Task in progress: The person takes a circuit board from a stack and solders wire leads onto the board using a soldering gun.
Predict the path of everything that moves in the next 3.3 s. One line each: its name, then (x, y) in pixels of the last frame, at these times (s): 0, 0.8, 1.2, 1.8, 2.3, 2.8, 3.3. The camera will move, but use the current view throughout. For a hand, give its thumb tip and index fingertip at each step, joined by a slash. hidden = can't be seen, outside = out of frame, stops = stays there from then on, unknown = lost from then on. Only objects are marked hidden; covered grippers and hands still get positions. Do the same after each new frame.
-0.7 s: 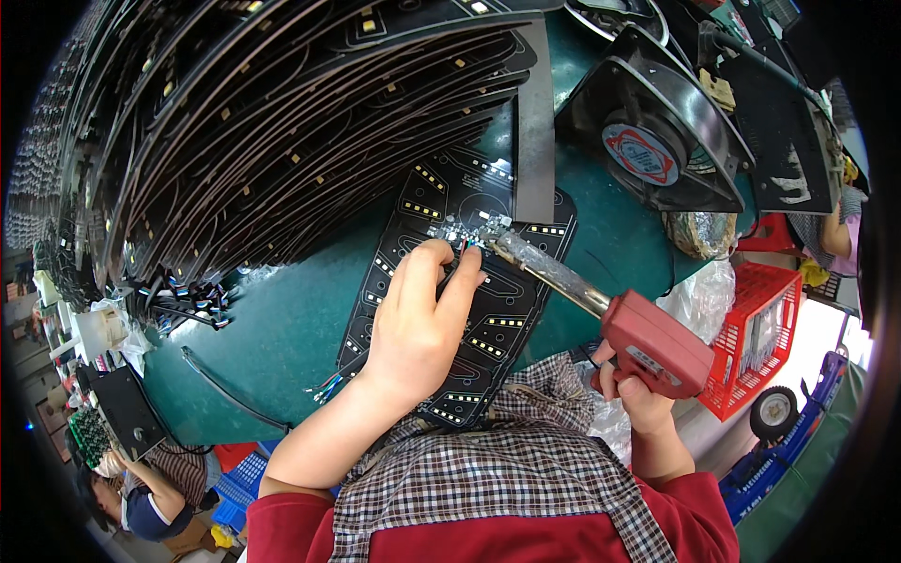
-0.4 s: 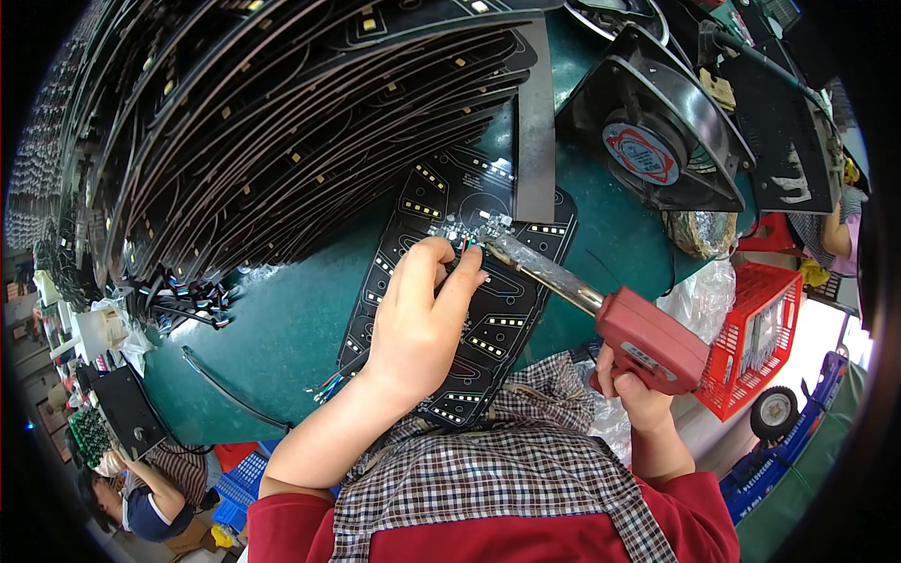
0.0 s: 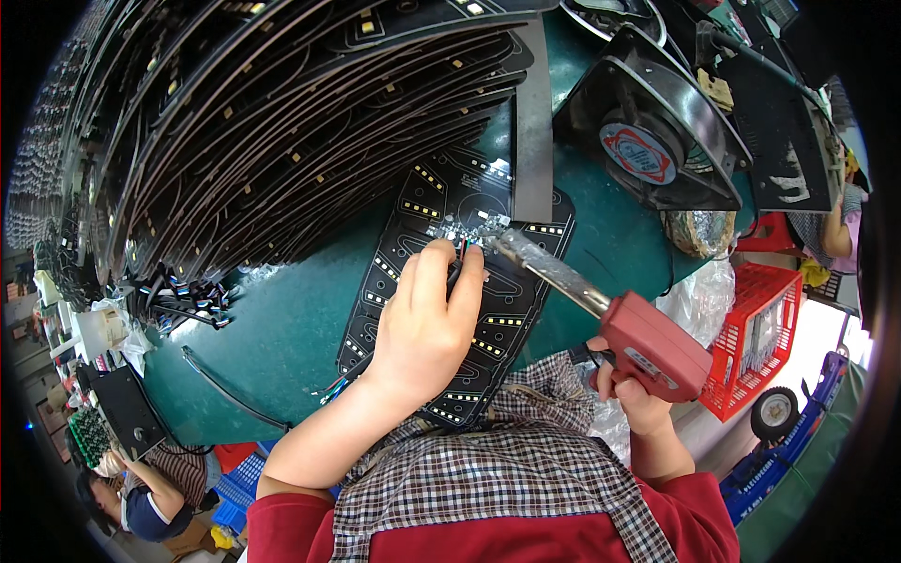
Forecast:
red soldering gun: (641, 335) (638, 337) (638, 335) (629, 338) (672, 352) (691, 402) (696, 396)
black LED circuit board: (486, 298) (486, 298) (486, 298) (486, 298) (486, 298) (466, 290) (469, 286)
black sleeved wire lead: (453, 270) (453, 267) (453, 267) (456, 266) (455, 253) (421, 278) (423, 298)
left hand: (470, 283)/(467, 253) (456, 287)/(474, 252) (457, 292)/(474, 250) (462, 292)/(474, 248) (463, 275)/(474, 244) (400, 270)/(364, 240) (401, 271)/(387, 228)
right hand: (613, 392)/(612, 311) (608, 392)/(613, 315) (607, 390)/(616, 307) (601, 379)/(615, 312) (644, 404)/(652, 328) (664, 435)/(688, 384) (668, 430)/(693, 374)

